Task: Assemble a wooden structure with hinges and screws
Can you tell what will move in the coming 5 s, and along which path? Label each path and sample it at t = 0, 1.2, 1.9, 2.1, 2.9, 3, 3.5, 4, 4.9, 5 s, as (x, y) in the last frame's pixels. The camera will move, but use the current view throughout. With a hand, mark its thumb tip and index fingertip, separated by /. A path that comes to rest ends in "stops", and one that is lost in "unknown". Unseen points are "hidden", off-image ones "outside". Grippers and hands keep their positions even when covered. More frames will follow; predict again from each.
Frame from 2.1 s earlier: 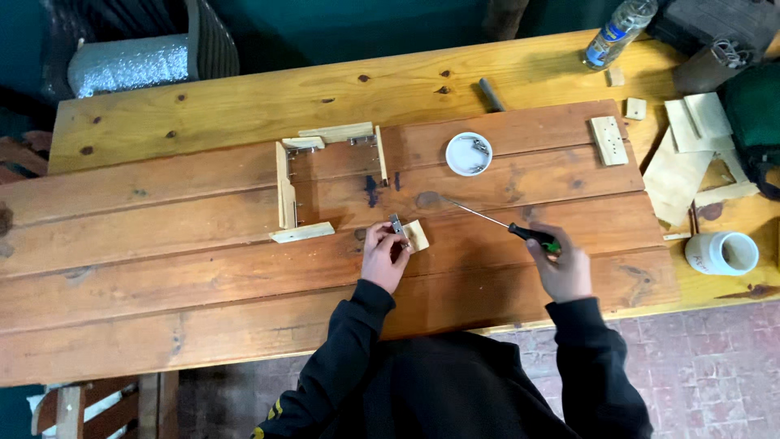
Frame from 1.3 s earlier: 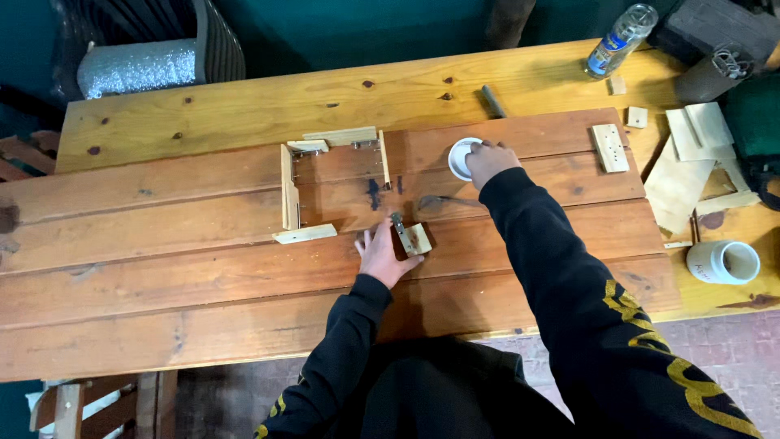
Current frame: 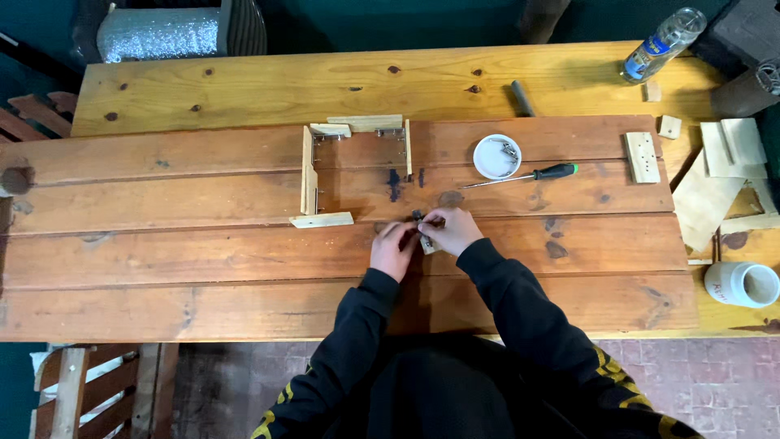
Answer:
black and green screwdriver: (534, 176) (484, 210) (433, 213) (431, 212) (426, 213) (431, 215) (426, 206) (416, 198) (426, 196) (427, 196)
right hand: (419, 227)/(423, 224) (482, 209)/(496, 188) (433, 220)/(433, 187) (454, 217)/(438, 200) (441, 225)/(444, 208) (433, 223)/(450, 202) (434, 210)/(429, 204) (425, 216)/(414, 201) (412, 208)/(431, 186) (421, 220)/(413, 198)

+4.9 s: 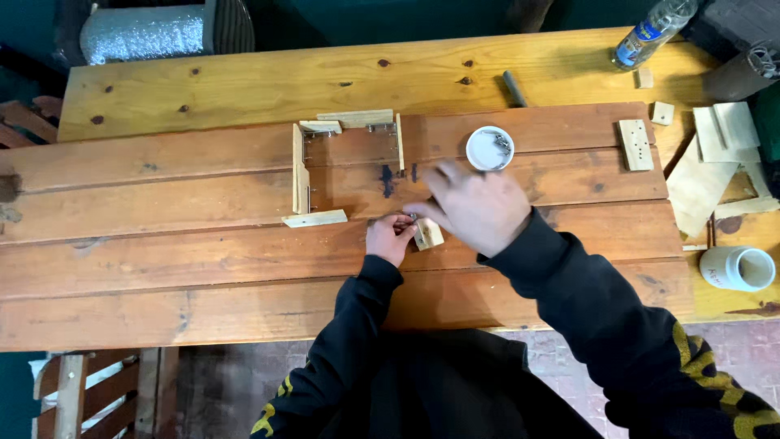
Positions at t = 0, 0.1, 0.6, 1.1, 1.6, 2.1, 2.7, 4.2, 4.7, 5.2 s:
black and green screwdriver: (421, 191) (423, 191) (476, 210) (607, 239) (595, 237) stops
small wooden block with metal bracket: (427, 233) (426, 234) (425, 236) (454, 269) (462, 277) (462, 277) (462, 277) (407, 228) stops
wooden plank with drilled holes: (635, 144) (635, 144) (635, 144) (635, 144) (635, 144) (543, 159) (438, 230) (428, 232) stops
left hand: (415, 229)/(412, 222) (414, 228)/(412, 222) (414, 228)/(416, 220) (453, 257)/(455, 249) (449, 249)/(462, 250) (432, 232)/(431, 205) (414, 246)/(404, 232) (425, 249)/(399, 222) (416, 240)/(397, 236) (413, 243)/(388, 249)
right hand: (408, 203)/(427, 180) (418, 215)/(409, 192) (471, 194)/(493, 205) (606, 252)/(606, 246) (623, 169)/(649, 160) (559, 192)/(583, 191) (453, 243)/(453, 224) (437, 225)/(435, 219) stops

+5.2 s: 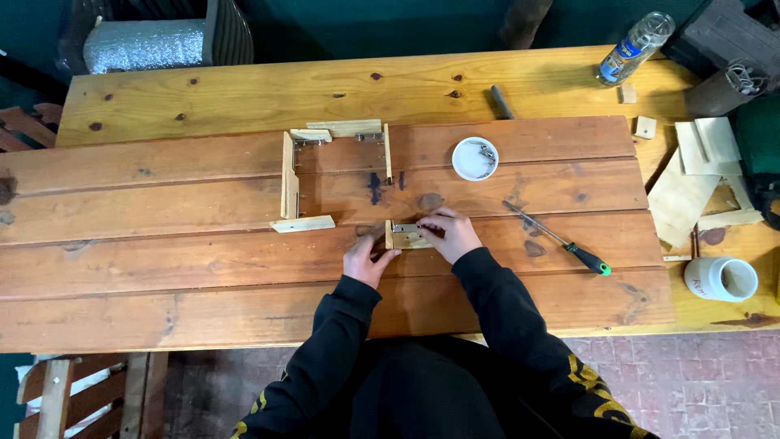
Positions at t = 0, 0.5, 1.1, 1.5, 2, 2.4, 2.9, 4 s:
small wooden block with metal bracket: (392, 233) (389, 230) (383, 229) (384, 228) (386, 229) (386, 230) (383, 226) (397, 206)
left hand: (399, 250)/(374, 256) (395, 257)/(370, 244) (422, 248)/(405, 246) (420, 242)/(408, 223) (424, 252)/(408, 226) (426, 255)/(409, 228) (420, 252)/(405, 225) (409, 237)/(409, 234)
right hand: (422, 230)/(419, 224) (420, 232)/(418, 226) (418, 234)/(417, 227) (494, 167)/(490, 167) (434, 207)/(438, 203) (422, 228)/(421, 226) (418, 224)/(419, 220) (417, 243)/(421, 237)

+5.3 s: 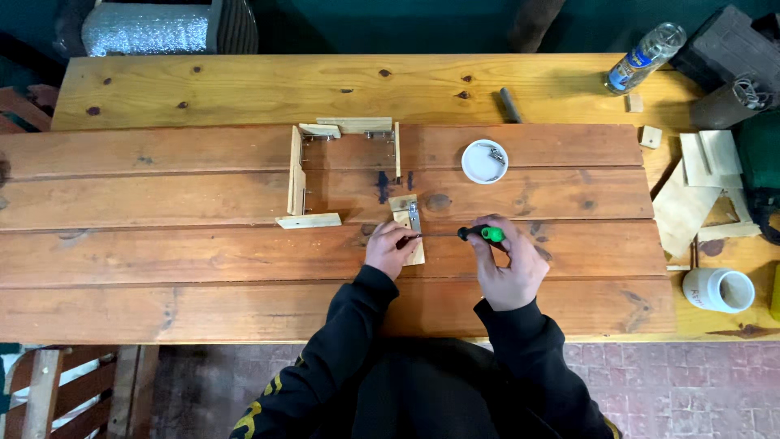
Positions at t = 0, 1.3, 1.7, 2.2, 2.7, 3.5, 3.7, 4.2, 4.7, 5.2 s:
black and green screwdriver: (468, 233) (436, 224) (446, 222) (456, 219) (441, 221) (441, 218) (493, 224) (519, 243) (512, 243) (512, 243)
right hand: (467, 232)/(484, 222) (448, 227)/(440, 217) (437, 202)/(464, 206) (438, 215)/(479, 221) (417, 220)/(462, 214) (434, 190)/(474, 222) (498, 218)/(516, 222) (517, 243)/(531, 231) (508, 154)/(508, 157) (503, 163)/(506, 156)

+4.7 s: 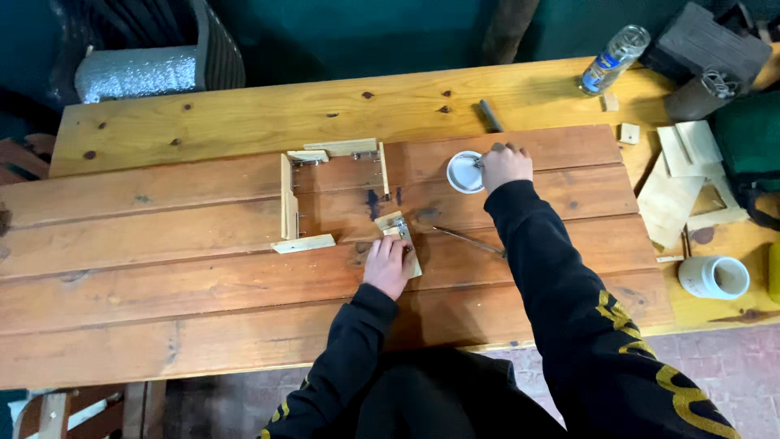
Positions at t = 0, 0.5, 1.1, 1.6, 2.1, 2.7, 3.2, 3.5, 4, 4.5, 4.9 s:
black and green screwdriver: (492, 249) (492, 249) (492, 249) (492, 249) (492, 249) (492, 249) (497, 251) (493, 241) (432, 223) (433, 219) (413, 215)
left hand: (415, 251)/(408, 246) (411, 253)/(409, 246) (410, 256)/(408, 242) (409, 258)/(408, 247) (405, 257)/(401, 253) (405, 237)/(401, 233) stops
right hand: (489, 163)/(488, 166) (484, 172)/(486, 166) (416, 233)/(413, 228) (416, 233)/(414, 229) (406, 231)/(409, 228) (405, 233)/(408, 230) (495, 265)/(514, 237) (517, 258)/(529, 242) (444, 219)/(452, 212) (447, 212)/(458, 207) (433, 222)/(413, 201)

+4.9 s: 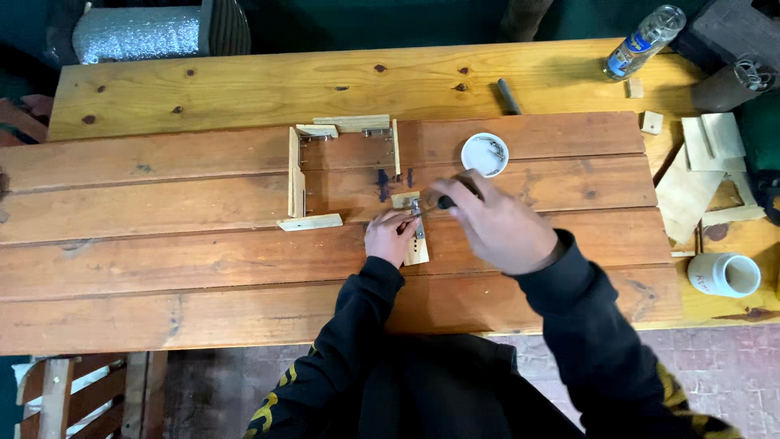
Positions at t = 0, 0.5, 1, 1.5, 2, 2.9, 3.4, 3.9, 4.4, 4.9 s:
black and green screwdriver: (446, 201) (437, 204) (448, 188) (455, 190) (434, 190) (450, 197) (437, 193) (442, 197) (440, 194) (479, 200)
right hand: (456, 207)/(437, 185) (442, 209)/(433, 199) (438, 179)/(458, 166) (449, 187)/(475, 176) (433, 195)/(435, 178) (438, 183)/(482, 190) (424, 201)/(450, 182) (445, 203)/(452, 188) (444, 195)/(438, 184) (488, 182)/(509, 190)

